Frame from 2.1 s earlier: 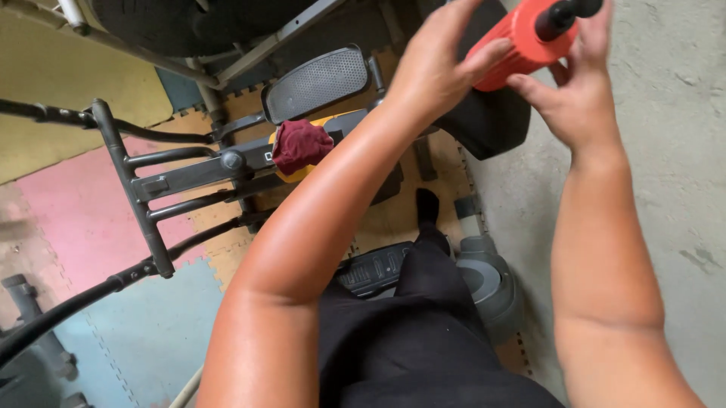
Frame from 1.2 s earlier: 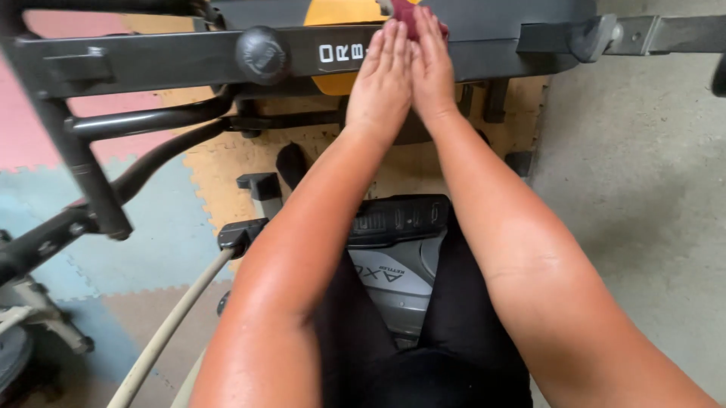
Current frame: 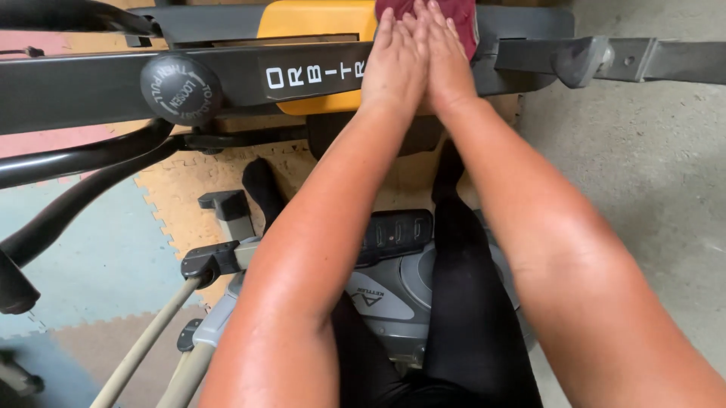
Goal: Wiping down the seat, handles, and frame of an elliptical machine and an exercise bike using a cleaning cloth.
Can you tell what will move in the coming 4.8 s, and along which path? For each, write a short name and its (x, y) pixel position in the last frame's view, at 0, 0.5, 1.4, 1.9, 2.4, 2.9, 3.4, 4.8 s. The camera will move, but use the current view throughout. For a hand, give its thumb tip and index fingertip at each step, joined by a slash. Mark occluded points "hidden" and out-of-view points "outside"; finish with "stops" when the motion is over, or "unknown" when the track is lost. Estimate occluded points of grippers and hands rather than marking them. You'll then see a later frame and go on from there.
maroon and grey cleaning cloth: (429, 17) (364, 17) (438, 58) (437, 90) (549, 111) (560, 122) (654, 142) (712, 74)
left hand: (414, 57)/(419, 10) (369, 65)/(366, 41) (395, 71)/(390, 55) (391, 92)/(406, 64) (439, 151)/(471, 118) (479, 148)/(502, 114) (606, 157)/(581, 138) (646, 40)/(626, 28)
right hand: (416, 44)/(416, 7) (407, 45)/(381, 25) (416, 118)/(418, 80) (409, 130)/(403, 105) (483, 128)/(487, 94) (512, 132)/(526, 108) (606, 157)/(620, 135) (637, 128)/(668, 83)

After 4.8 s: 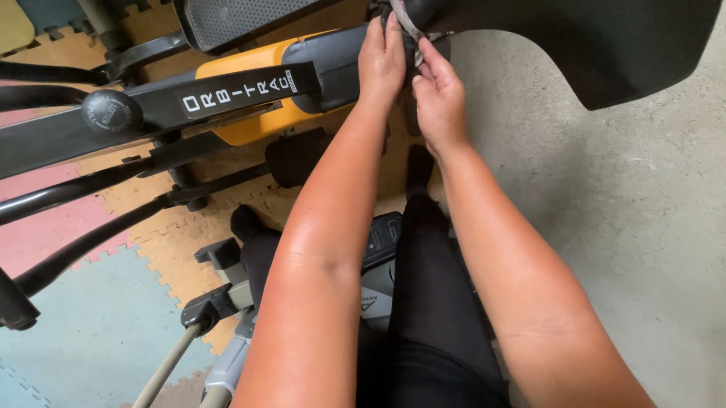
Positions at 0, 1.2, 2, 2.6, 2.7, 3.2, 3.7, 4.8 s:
maroon and grey cleaning cloth: (405, 20) (416, 79) (316, 37) (131, 109) (133, 101) (214, 88) (19, 236) outside
left hand: (397, 16)/(393, 13) (433, 106)/(428, 86) (321, 125)/(307, 89) (164, 184)/(141, 141) (164, 167)/(139, 127) (231, 130)/(222, 106) (63, 292)/(19, 275) outside
right hand: (417, 77)/(423, 40) (442, 104)/(437, 90) (323, 88)/(312, 50) (171, 162)/(142, 131) (187, 154)/(157, 126) (244, 115)/(246, 107) (60, 231)/(53, 215) outside

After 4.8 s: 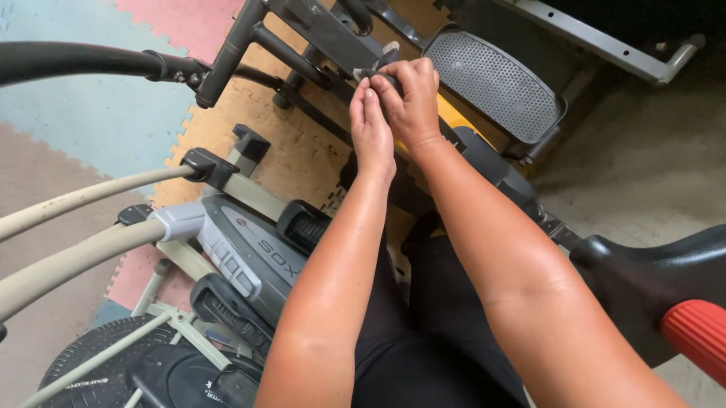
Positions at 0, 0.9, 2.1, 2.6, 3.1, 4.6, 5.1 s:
maroon and grey cleaning cloth: (383, 66) (403, 75) (454, 55) (359, 64) (337, 55) hidden hidden
left hand: (368, 92)/(369, 78) (411, 94)/(391, 70) (391, 119)/(370, 100) (366, 109)/(363, 83) (346, 100)/(345, 79) unknown
right hand: (376, 81)/(384, 75) (426, 73)/(411, 74) (466, 82)/(471, 60) (377, 97)/(374, 87) (364, 85)/(356, 74) unknown

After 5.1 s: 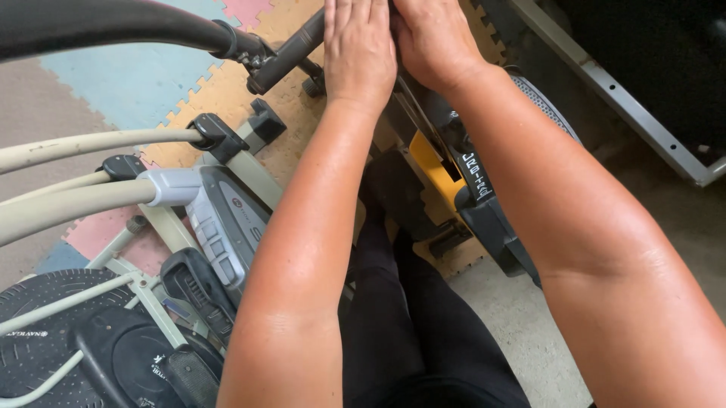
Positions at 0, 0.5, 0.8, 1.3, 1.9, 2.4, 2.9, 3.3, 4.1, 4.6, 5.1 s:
maroon and grey cleaning cloth: hidden (401, 10) (405, 11) (401, 6) (386, 58) (404, 106) (409, 136) (386, 93) (385, 84) (387, 79) (425, 188)
left hand: (386, 24)/outside (386, 19)/outside (387, 25)/outside (382, 23)/outside (376, 84)/(364, 70) (412, 130)/(398, 123) (391, 164)/(392, 157) (371, 110)/(362, 95) (397, 107)/(397, 72) (407, 110)/(404, 78) (410, 197)/(412, 210)

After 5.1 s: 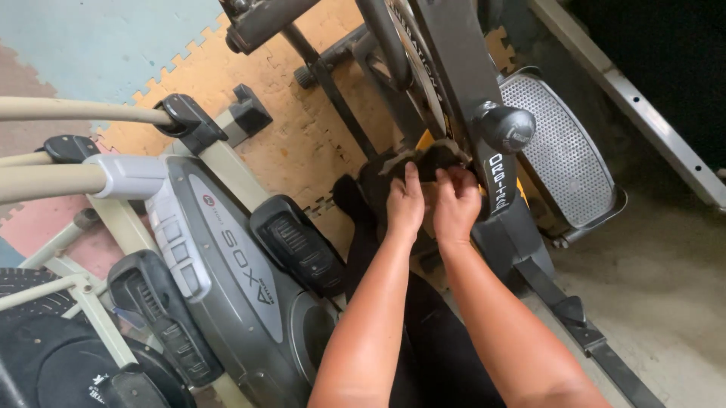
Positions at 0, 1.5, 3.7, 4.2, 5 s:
maroon and grey cleaning cloth: (431, 160) (458, 200) hidden (268, 11) hidden
left hand: (412, 170)/(413, 186) (462, 220)/(456, 205) (292, 12)/outside (255, 91)/(253, 40) unknown
right hand: (443, 171)/(449, 165) (454, 232)/(460, 209) (313, 22)/(310, 4) (284, 83)/(275, 27) unknown

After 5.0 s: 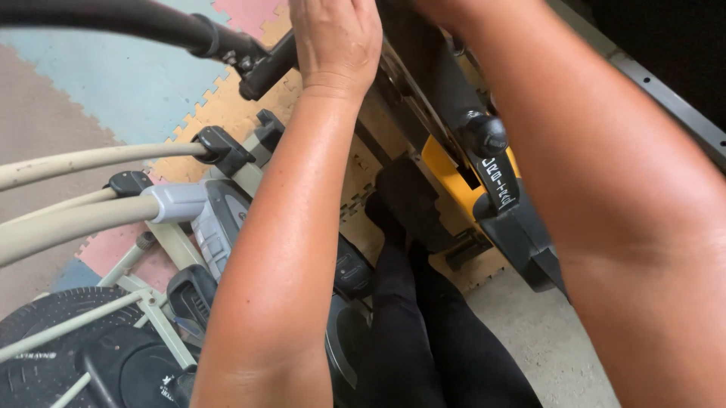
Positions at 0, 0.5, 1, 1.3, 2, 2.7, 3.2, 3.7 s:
maroon and grey cleaning cloth: hidden hidden hidden (468, 2) (442, 63) outside outside hidden

